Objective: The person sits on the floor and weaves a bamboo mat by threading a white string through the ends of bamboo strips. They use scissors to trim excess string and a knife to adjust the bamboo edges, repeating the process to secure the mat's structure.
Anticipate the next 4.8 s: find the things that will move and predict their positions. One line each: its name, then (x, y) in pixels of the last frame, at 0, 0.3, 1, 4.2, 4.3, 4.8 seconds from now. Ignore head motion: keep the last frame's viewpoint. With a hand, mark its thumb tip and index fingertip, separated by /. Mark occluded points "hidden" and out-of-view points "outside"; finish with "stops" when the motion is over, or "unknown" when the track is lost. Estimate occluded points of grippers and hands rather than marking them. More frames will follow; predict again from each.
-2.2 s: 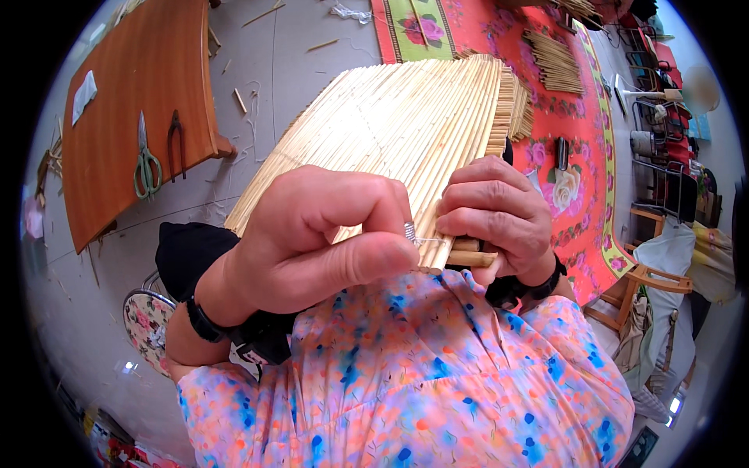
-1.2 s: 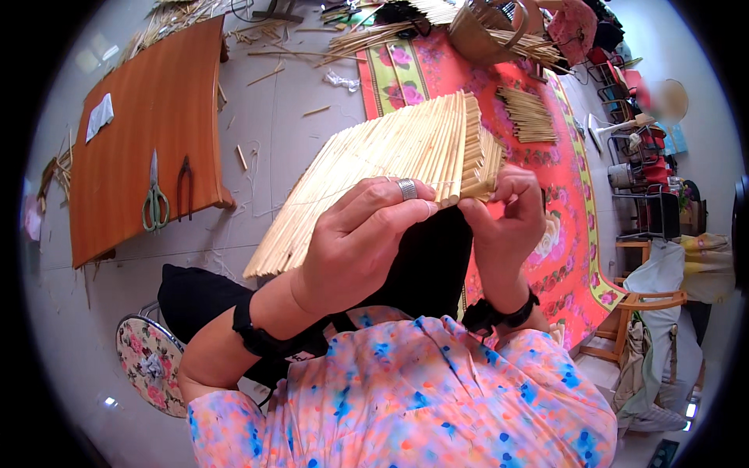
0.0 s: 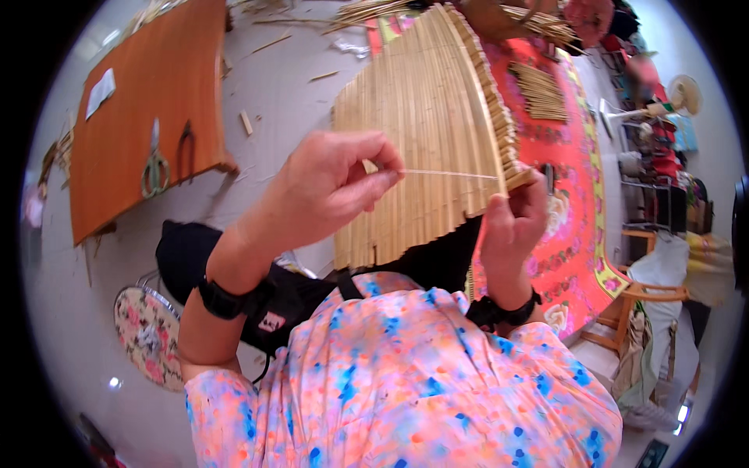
bamboo strip mat: (421, 140) (404, 143) (407, 132) (385, 247) stops
white string: (447, 173) (396, 151) (273, 106) (325, 347) (324, 341) (339, 297)
left hand: (384, 177)/(387, 178) (313, 170)/(309, 165) (170, 136)/(172, 141) unknown
right hand: (488, 192)/(508, 164) (502, 148)/(512, 138) (512, 121)/(516, 117) (337, 180)/(322, 238) (319, 146)/(303, 209) (182, 154)/(161, 233)

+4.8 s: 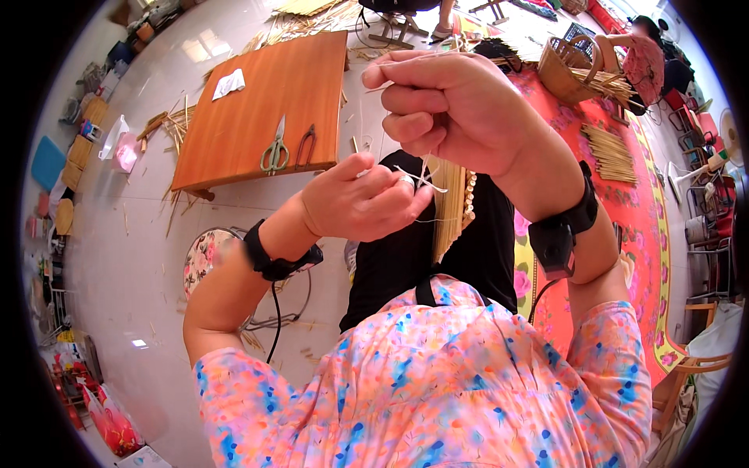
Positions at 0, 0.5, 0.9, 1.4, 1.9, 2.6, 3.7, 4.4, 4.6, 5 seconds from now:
bamboo strip mat: (452, 187) (452, 187) (452, 187) (452, 187) (450, 162) (465, 138) (459, 161) (453, 168) stops
white string: (421, 181) (355, 190) (379, 193) (375, 200) (431, 218) (433, 177) (389, 184) (390, 188) stops
metal sewing needle: hidden hidden hidden hidden hidden hidden (487, 204) (485, 221) (486, 214) (495, 231)
left hand: (403, 195)/(422, 194) (292, 129)/(309, 126) (330, 102)/(356, 103) (267, 124)/(281, 113) (410, 199)/(421, 187) (395, 176)/(394, 181) (460, 212)/(467, 204) (457, 230)/(463, 222) (463, 225)/(467, 216) (490, 236)/(490, 225)
right hand: (385, 61)/(367, 78) (420, 117)/(429, 116) (363, 164)/(357, 139) (512, 203)/(511, 182) (438, 253)/(477, 192) (513, 166)/(517, 149) (489, 249)/(493, 235) (501, 246)/(504, 246) stops

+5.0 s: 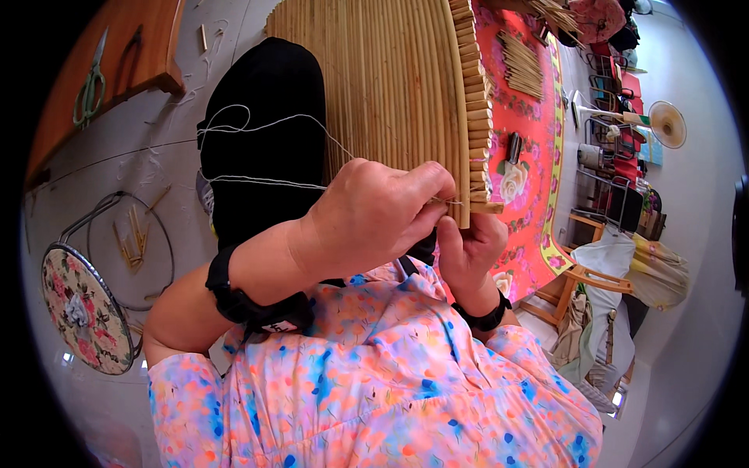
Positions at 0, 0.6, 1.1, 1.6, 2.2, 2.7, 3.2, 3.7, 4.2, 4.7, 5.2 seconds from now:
metal sewing needle: (445, 200) (436, 197) (435, 198) (438, 200) (435, 201) (442, 210) (428, 208) (418, 206) (407, 204) (435, 199) (436, 202)
left hand: (434, 205)/(439, 190) (381, 207)/(401, 193) (378, 211)/(401, 195) (381, 214)/(405, 198) (385, 212)/(406, 200) (390, 211)/(407, 204) (393, 219)/(398, 211) (405, 223)/(405, 214) (364, 209)/(372, 200) (387, 209)/(399, 199) (390, 213)/(397, 202)
right hand: (441, 212)/(445, 197) (438, 210)/(452, 217) (436, 209)/(449, 212) (428, 213)/(445, 197) (428, 213)/(447, 197) (425, 213)/(445, 198) (421, 215)/(443, 215) (422, 218)/(442, 215) (421, 216)/(440, 216) (424, 215)/(441, 208) (423, 215)/(441, 209)

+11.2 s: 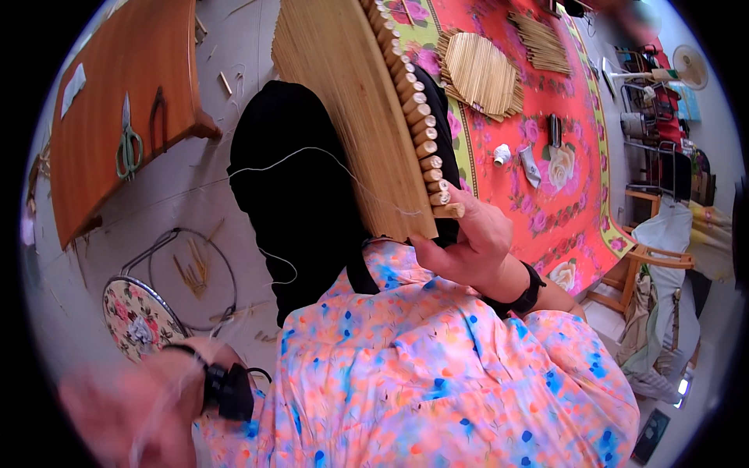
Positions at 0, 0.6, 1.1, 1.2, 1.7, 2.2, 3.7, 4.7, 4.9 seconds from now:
bamboo strip mat: (365, 105) (382, 120) (384, 119) (380, 119) (381, 122) stops
left hand: (136, 382)/(144, 399) (370, 229)/(393, 207) (375, 227)/(397, 204) (373, 227)/(394, 206) (367, 232)/(387, 212) (370, 233)/(388, 212) (371, 250)/(388, 226) stops
right hand: (414, 233)/(428, 178) (436, 227)/(457, 175) stops

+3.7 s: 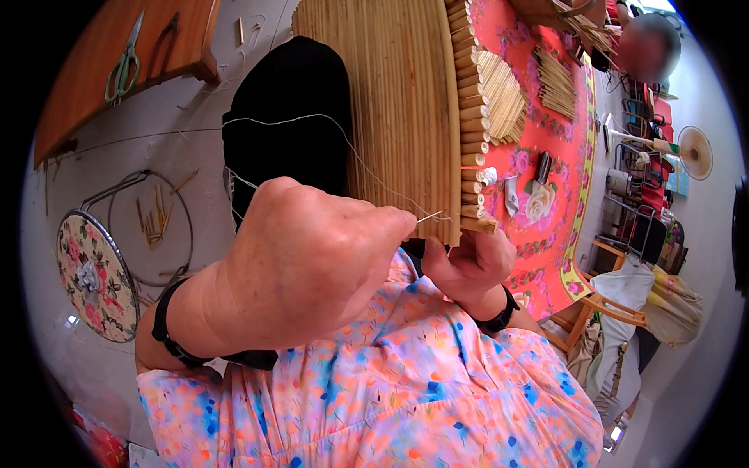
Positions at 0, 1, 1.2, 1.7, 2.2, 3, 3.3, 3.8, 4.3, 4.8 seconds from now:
bamboo strip mat: (400, 117) (402, 116) (402, 117) (403, 117) (401, 115) (401, 115) (397, 115) (397, 109) (398, 90) (403, 70)
white string: (298, 117) (293, 118) (293, 119) (292, 119) (294, 119) (299, 118) (301, 118) (312, 116) (334, 112) (338, 117)
metal sewing needle: (428, 216) (433, 218) (432, 217) (431, 218) (430, 216) (429, 212) (425, 214) (409, 214) (403, 209) (361, 202)
left hand: (367, 246)/(394, 225) (366, 247)/(391, 223) (366, 247)/(391, 224) (366, 247)/(391, 224) (368, 245)/(389, 222) (363, 235)/(389, 214) (363, 237)/(392, 219) (361, 231)/(377, 220) (360, 214)/(383, 205) (326, 215)/(350, 202)
right hand: (427, 231)/(458, 189) (427, 235)/(457, 192) (427, 236)/(461, 191) (425, 237)/(461, 192) (426, 236)/(463, 190) (424, 231)/(448, 193) (419, 230)/(444, 190) (399, 234)/(428, 187) (391, 240)/(426, 185) (373, 232)/(414, 183)

